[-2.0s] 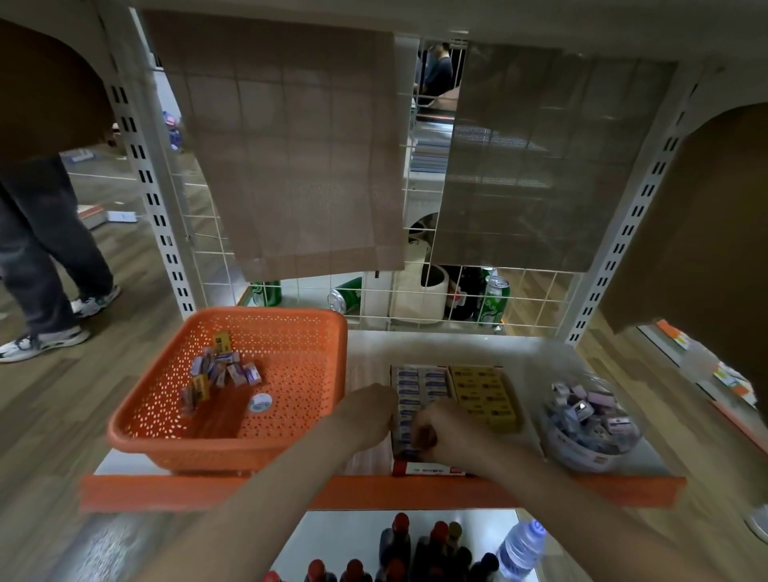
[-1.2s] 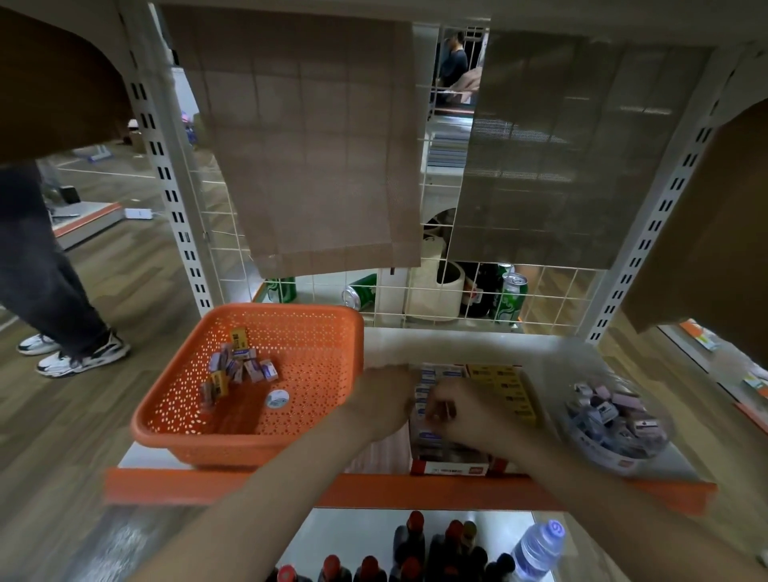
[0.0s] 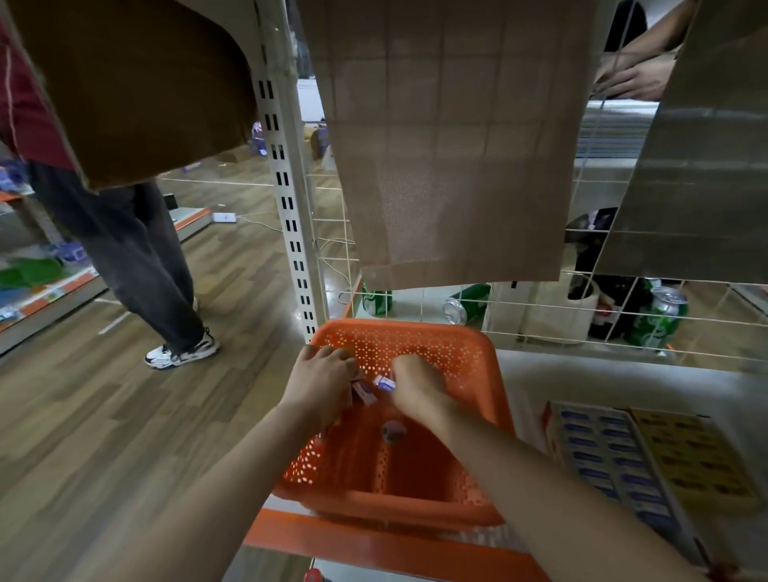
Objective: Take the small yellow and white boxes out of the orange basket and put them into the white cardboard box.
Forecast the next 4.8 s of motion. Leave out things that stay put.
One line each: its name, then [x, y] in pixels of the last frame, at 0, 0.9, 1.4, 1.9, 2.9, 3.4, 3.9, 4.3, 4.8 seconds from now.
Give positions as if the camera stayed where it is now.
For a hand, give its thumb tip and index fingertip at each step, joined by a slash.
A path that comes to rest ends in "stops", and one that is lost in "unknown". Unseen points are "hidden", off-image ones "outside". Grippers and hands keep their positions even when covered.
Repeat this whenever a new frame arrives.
small white and blue box: [384, 383] [509, 359] [660, 441] [652, 504] hidden hidden hidden hidden hidden
small white and blue box: [364, 392] [463, 405] [546, 415] [563, 444] [566, 466] [603, 465] [636, 500] hidden hidden
left hand: [362, 379]/[369, 357] [425, 364]/[424, 356] [557, 412]/[547, 392] [578, 443]/[571, 417] [584, 469]/[574, 442] [610, 473]/[597, 444] [602, 558]/[583, 454] [596, 539]/[562, 468] [583, 467]/[561, 411]
right hand: [394, 383]/[393, 378] [512, 367]/[506, 349] [656, 446]/[647, 424] [653, 517]/[635, 485] [608, 531]/[594, 514] [617, 472]/[624, 455] [628, 517]/[619, 490] [604, 526]/[598, 513] [608, 489]/[611, 477]

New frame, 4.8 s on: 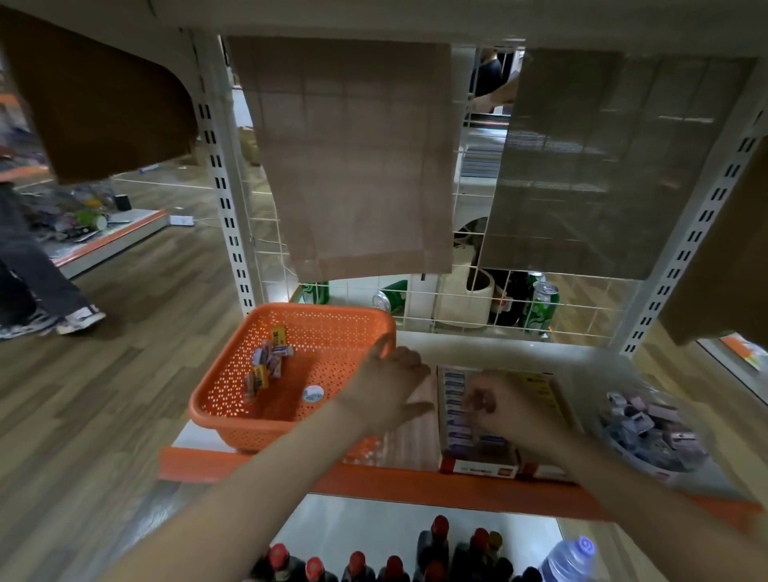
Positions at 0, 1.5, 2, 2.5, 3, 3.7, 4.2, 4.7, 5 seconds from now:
small yellow box: [262, 377] [257, 343] [281, 352] [399, 362] [455, 402] [456, 412] [466, 414] [557, 424] [534, 433]
small white and blue box: hidden [282, 360] [321, 349] [485, 383] [498, 444] hidden hidden hidden hidden
left hand: [433, 397]/[429, 362] [273, 356]/[275, 329] [284, 360]/[304, 344] [388, 370]/[403, 353] [450, 406]/[464, 387] [457, 415]/[475, 387] [467, 420]/[487, 346] [464, 415]/[474, 384] [461, 420]/[471, 391]
right hand: [459, 418]/[461, 409] [271, 366]/[271, 358] [323, 359]/[320, 347] [487, 396]/[489, 380] [496, 450]/[490, 437] [497, 442]/[493, 447] [471, 427]/[466, 398] [571, 438]/[560, 418] [536, 444]/[533, 441]

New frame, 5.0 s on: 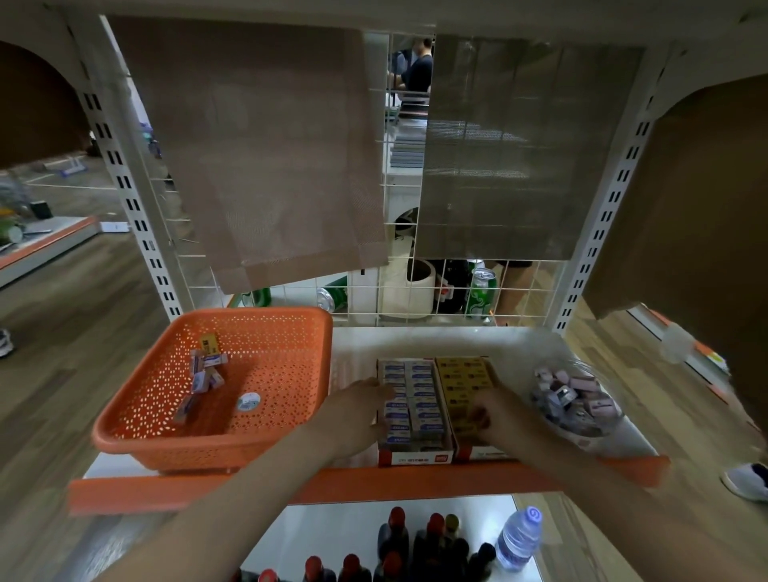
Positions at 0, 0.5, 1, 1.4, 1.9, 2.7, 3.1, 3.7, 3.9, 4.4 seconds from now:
small white and blue box: [215, 378] [215, 378] [215, 378] hidden hidden [255, 357] [383, 348] [440, 392] [436, 431] hidden
small white and light blue box: [199, 382] [199, 382] [199, 382] hidden hidden [208, 363] [263, 366] [335, 367] [355, 380] [368, 392]
left hand: [395, 412]/[406, 382] [396, 397]/[404, 371] [348, 371]/[360, 346] [195, 364]/[205, 358] [206, 364]/[212, 367] [204, 358]/[216, 348] [252, 360]/[269, 350] [333, 363]/[341, 353] [360, 380]/[365, 364] [373, 389]/[381, 371]
right hand: [472, 427]/[470, 424] [468, 429]/[467, 428] [447, 409]/[453, 415] [286, 361]/[279, 356] [239, 386]/[235, 374] [257, 365]/[254, 353] [382, 361]/[378, 343] [440, 406]/[435, 393] [434, 440]/[427, 423] [428, 433]/[423, 435]

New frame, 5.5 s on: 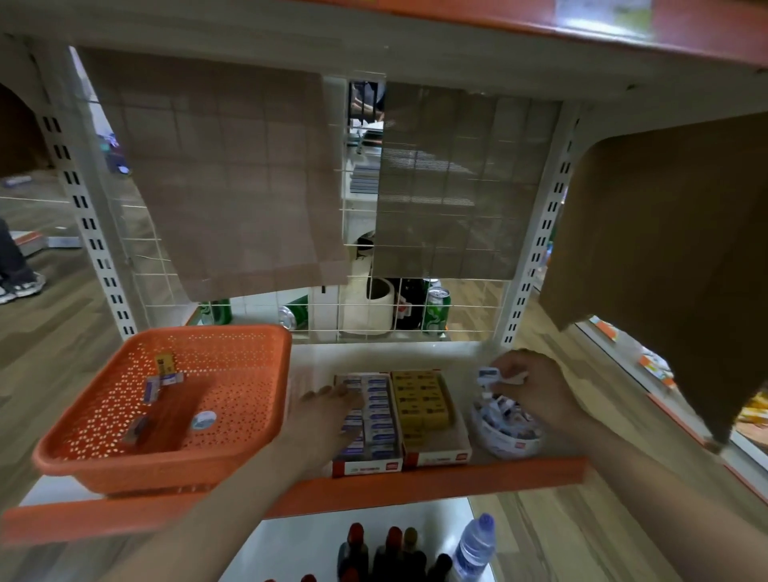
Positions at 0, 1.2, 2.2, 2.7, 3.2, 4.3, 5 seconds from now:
small white and blue box: [151, 389] hidden [158, 387] [158, 386] [160, 379] [311, 367] [386, 413]
small white and blue box: [134, 431] hidden hidden hidden hidden [253, 378] [326, 395]
left hand: [362, 416]/[372, 386] [199, 366]/[205, 357] unknown
right hand: [493, 393]/[495, 378] [276, 362]/[264, 351] [168, 388]/[154, 374] [160, 392]/[153, 381] [157, 396]/[162, 368] [312, 372]/[303, 367] [385, 423]/[381, 409]

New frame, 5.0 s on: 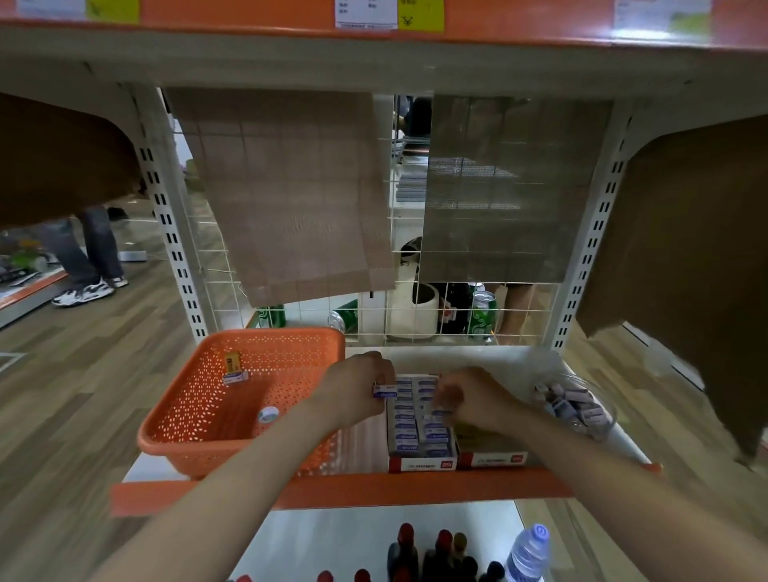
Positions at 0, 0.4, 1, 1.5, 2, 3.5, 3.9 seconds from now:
small white and blue box: [440, 412] [435, 438] hidden hidden hidden hidden hidden
small white and blue box: [385, 391] [388, 401] [397, 408] [419, 419] [409, 450] hidden hidden
left hand: [385, 391]/[394, 379] [393, 399]/[399, 383] [399, 413]/[408, 372] [395, 421]/[406, 389] [386, 421]/[390, 423] [384, 422]/[391, 425] [384, 422]/[390, 431]
right hand: [440, 422]/[435, 407] [435, 446]/[429, 440] [402, 418]/[402, 398] [415, 435]/[412, 423] [416, 456]/[410, 442] [419, 386]/[415, 380] [405, 374]/[399, 370]

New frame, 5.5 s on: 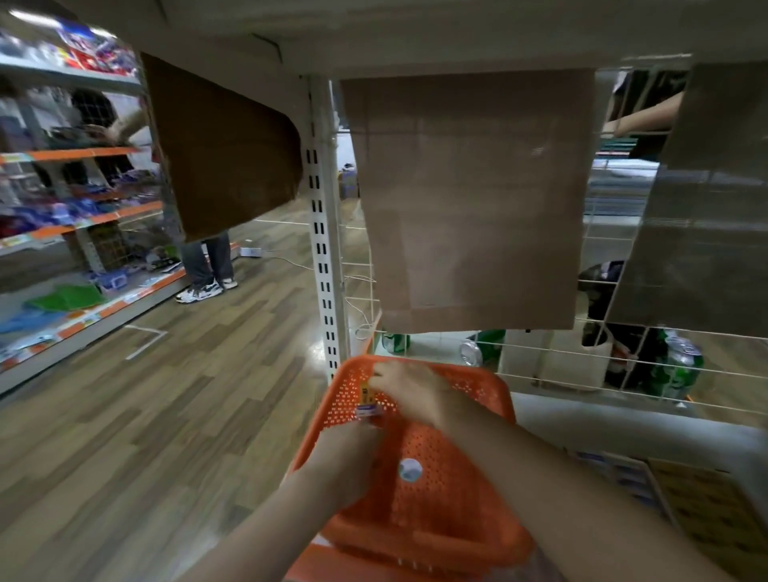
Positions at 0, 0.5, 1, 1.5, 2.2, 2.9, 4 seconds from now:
small yellow box: [366, 394] [398, 389] [430, 384] [453, 393] [558, 414] [705, 471] [720, 564]
small white and blue box: [368, 410] [368, 410] hidden hidden [498, 418] [595, 466] [600, 492]

